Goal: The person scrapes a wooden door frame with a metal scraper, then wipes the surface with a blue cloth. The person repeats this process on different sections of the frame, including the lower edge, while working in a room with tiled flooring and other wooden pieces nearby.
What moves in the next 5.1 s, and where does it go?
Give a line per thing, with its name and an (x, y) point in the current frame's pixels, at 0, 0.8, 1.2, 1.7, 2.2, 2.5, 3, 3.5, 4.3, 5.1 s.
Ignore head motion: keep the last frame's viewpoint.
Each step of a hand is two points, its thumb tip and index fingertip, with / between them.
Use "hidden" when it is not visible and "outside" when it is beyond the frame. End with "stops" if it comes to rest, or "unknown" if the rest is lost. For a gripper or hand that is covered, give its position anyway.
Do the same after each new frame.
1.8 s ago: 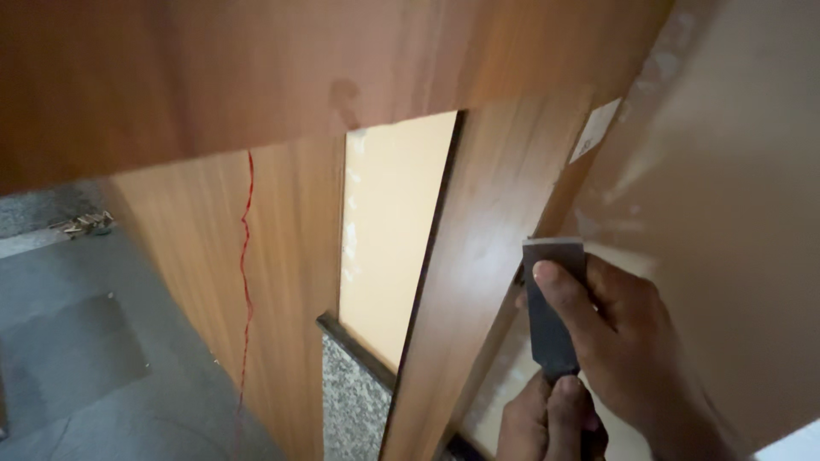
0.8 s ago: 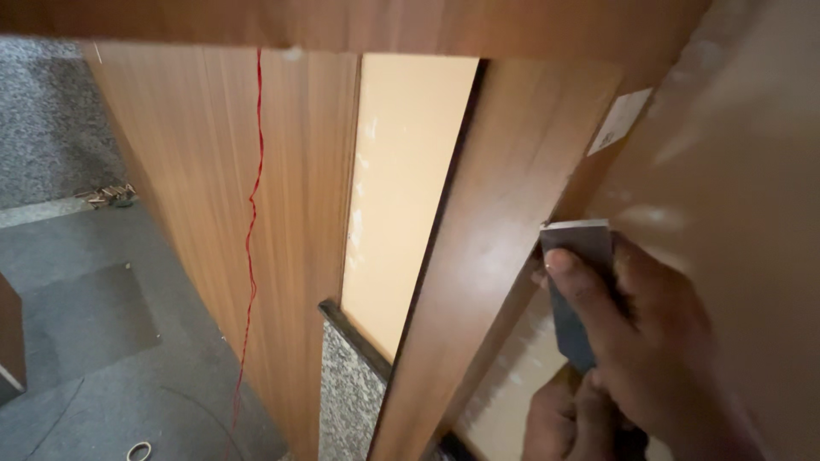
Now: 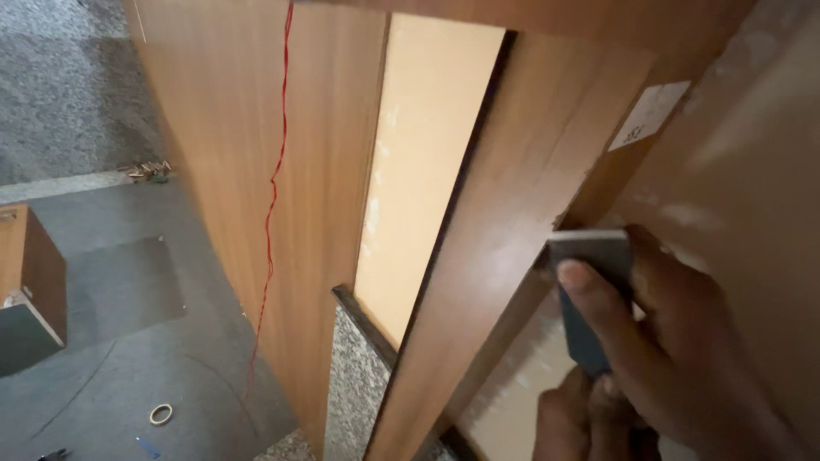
wide metal chisel scraper with dark handle: (592, 348) (600, 347) (582, 317) (552, 298) (538, 279) (510, 273) (514, 284) (562, 276) (579, 286) (565, 289)
left hand: (600, 367)/(636, 368) (614, 375)/(645, 377) (599, 333)/(642, 330) (567, 313)/(601, 349) (554, 294)/(581, 330) (518, 298)/(542, 331) (538, 303)/(556, 339) (573, 287)/(591, 307) (631, 269)/(512, 187) (613, 262)/(506, 181)
right hand: (580, 276)/(578, 259) (579, 257)/(581, 269) (555, 237)/(550, 261) (524, 205)/(518, 214) (517, 195)/(507, 207) (496, 193)/(493, 202) (503, 199)/(491, 205) (604, 382)/(622, 309) (594, 391)/(600, 331) (591, 398)/(604, 336)

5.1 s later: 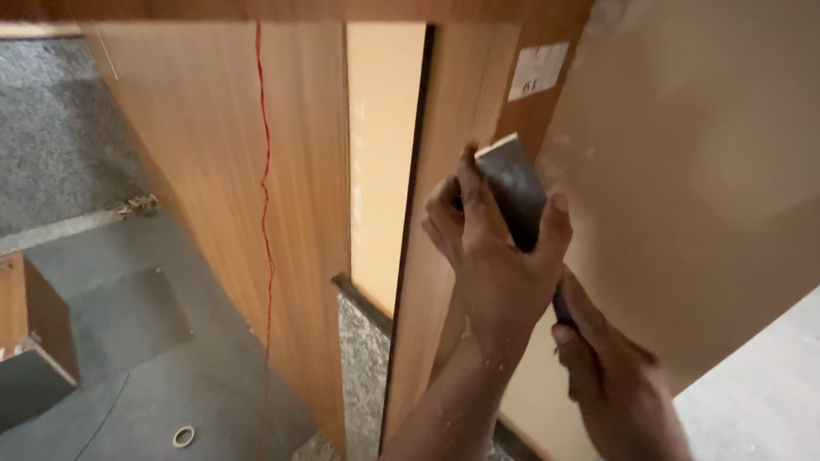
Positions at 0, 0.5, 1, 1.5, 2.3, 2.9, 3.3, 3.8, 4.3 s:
wide metal chisel scraper with dark handle: (528, 236) (530, 230) (527, 227) (520, 232) (553, 235) (543, 235) (562, 221) (559, 213) (522, 202)
left hand: (562, 205)/(464, 149) (562, 200)/(470, 143) (560, 199)/(472, 142) (552, 195)/(478, 142) (590, 211)/(483, 144) (576, 201)/(483, 137) (604, 196)/(478, 136) (594, 189)/(473, 136) (560, 167)/(471, 122)
right hand: (564, 327)/(568, 273) (561, 325)/(568, 277) (556, 323)/(559, 272) (547, 316)/(553, 273) (579, 347)/(589, 302) (571, 336)/(579, 294) (587, 320)/(592, 275) (588, 319)/(594, 268) (559, 295)/(560, 240)

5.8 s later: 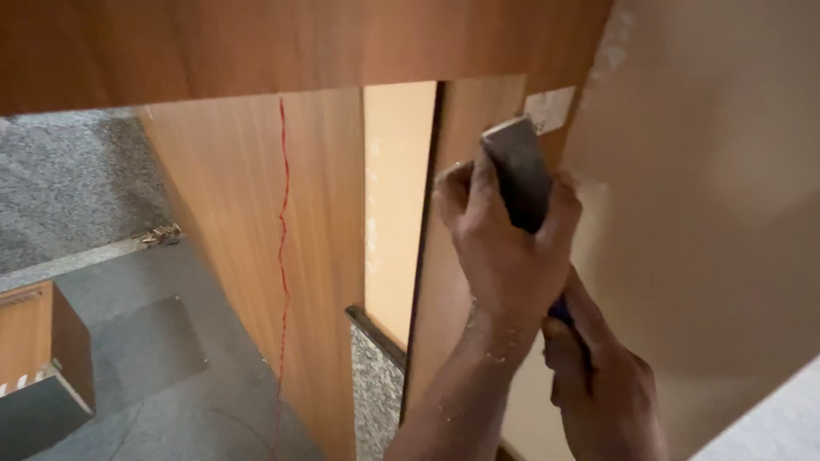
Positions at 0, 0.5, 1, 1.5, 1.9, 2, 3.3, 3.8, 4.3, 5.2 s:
wide metal chisel scraper with dark handle: (529, 220) (541, 221) (529, 220) (532, 208) (533, 213) (532, 208) (521, 192) (699, 322) (531, 322) (509, 296)
left hand: (565, 189)/(484, 147) (576, 183)/(482, 131) (557, 186)/(484, 140) (566, 166)/(499, 133) (570, 173)/(487, 128) (571, 173)/(493, 131) (559, 163)/(482, 115) (567, 212)/(542, 155) (538, 378)/(534, 337) (510, 349)/(486, 289)
right hand: (555, 321)/(566, 270) (557, 317)/(568, 263) (549, 313)/(559, 262) (561, 312)/(567, 255) (560, 318)/(567, 261) (562, 315)/(569, 261) (555, 317)/(563, 262) (669, 410)/(673, 372) (615, 387)/(571, 371) (522, 226)/(519, 229)

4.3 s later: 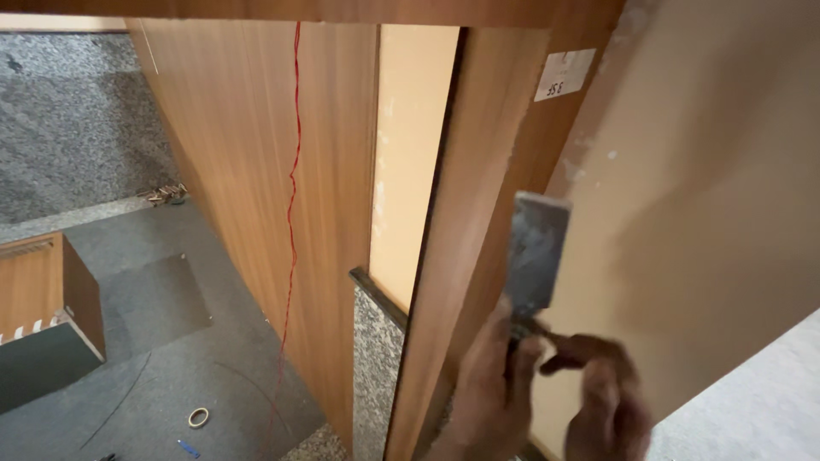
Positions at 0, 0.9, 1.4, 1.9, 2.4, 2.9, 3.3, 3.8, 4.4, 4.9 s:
wide metal chisel scraper with dark handle: (530, 288) (511, 262) (525, 272) (526, 267) (520, 255) (523, 253) (527, 249) (535, 246) (544, 257) (553, 231)
left hand: (533, 340)/(532, 303) (508, 313)/(490, 255) (525, 336)/(514, 270) (540, 326)/(518, 261) (535, 311)/(510, 254) (536, 320)/(512, 256) (552, 316)/(516, 250) (563, 327)/(529, 257) (568, 326)/(533, 254) (591, 306)/(546, 231)
right hand: (604, 353)/(564, 336) (529, 195)/(525, 199) (529, 227)/(526, 242) (519, 216)/(520, 210) (511, 201)/(517, 195) (518, 208)/(524, 215) (521, 202)/(531, 219) (522, 198)/(532, 214) (535, 202)/(543, 214) (540, 178)/(548, 181)

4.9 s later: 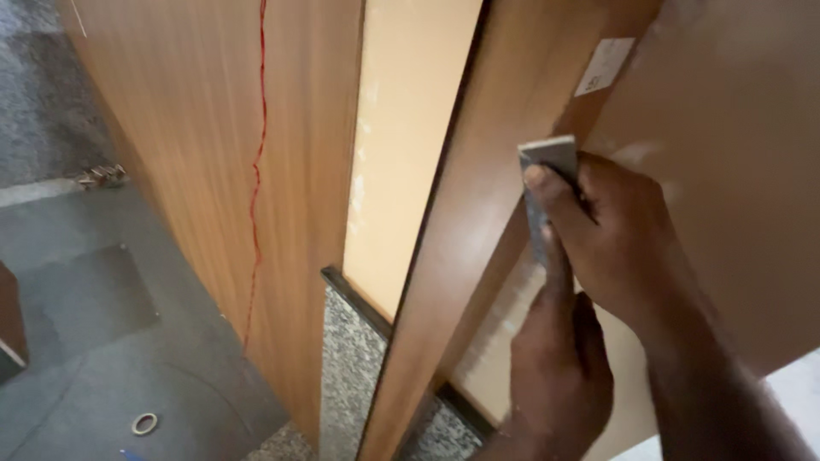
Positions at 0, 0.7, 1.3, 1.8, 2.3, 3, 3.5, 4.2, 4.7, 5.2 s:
wide metal chisel scraper with dark handle: (548, 234) (547, 251) (545, 241) (558, 237) (549, 246) (497, 281) (506, 248) (509, 258) (522, 240) (522, 248)
left hand: (584, 312)/(542, 234) (576, 322)/(538, 240) (582, 317)/(541, 232) (594, 312)/(549, 229) (583, 310)/(543, 223) (504, 332)/(484, 272) (504, 311)/(501, 244) (510, 310)/(504, 241) (533, 302)/(513, 235) (537, 304)/(517, 230)
right hand: (539, 178)/(543, 181) (535, 184)/(535, 185) (534, 181)/(537, 190) (545, 178)/(542, 182) (532, 168)/(537, 181) (541, 163)/(548, 172) (525, 200)/(519, 209) (523, 199)/(513, 204) (533, 192)/(524, 186) (530, 184)/(521, 176)

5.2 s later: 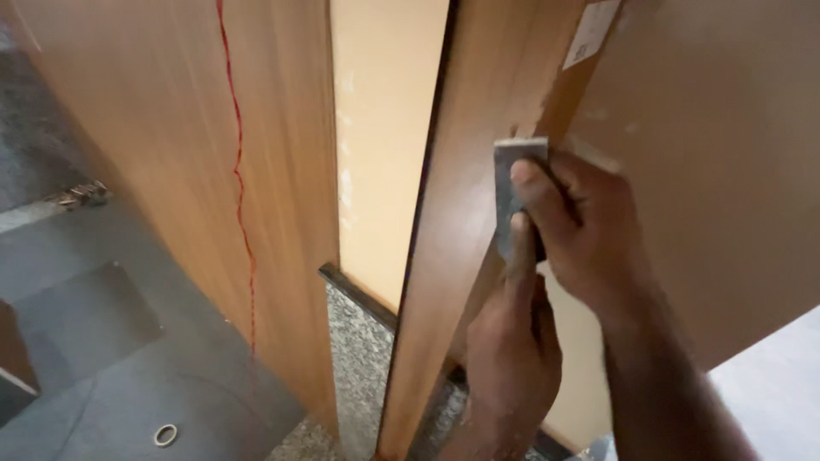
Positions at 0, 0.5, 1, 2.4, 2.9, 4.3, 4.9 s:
wide metal chisel scraper with dark handle: (519, 228) (519, 212) (532, 233) (530, 191) (525, 221) (527, 191) (533, 206)
left hand: (539, 281)/(512, 210) (540, 284)/(514, 213) (561, 321)/(535, 258) (576, 300)/(538, 233) (545, 318)/(521, 259) (560, 295)/(527, 223) (568, 298)/(535, 222)
right hand: (521, 162)/(510, 154) (519, 173)/(518, 189) (528, 167)/(529, 192) (521, 131)/(532, 171) (522, 161)/(524, 195) (518, 124)/(535, 168) (529, 124)/(534, 167)

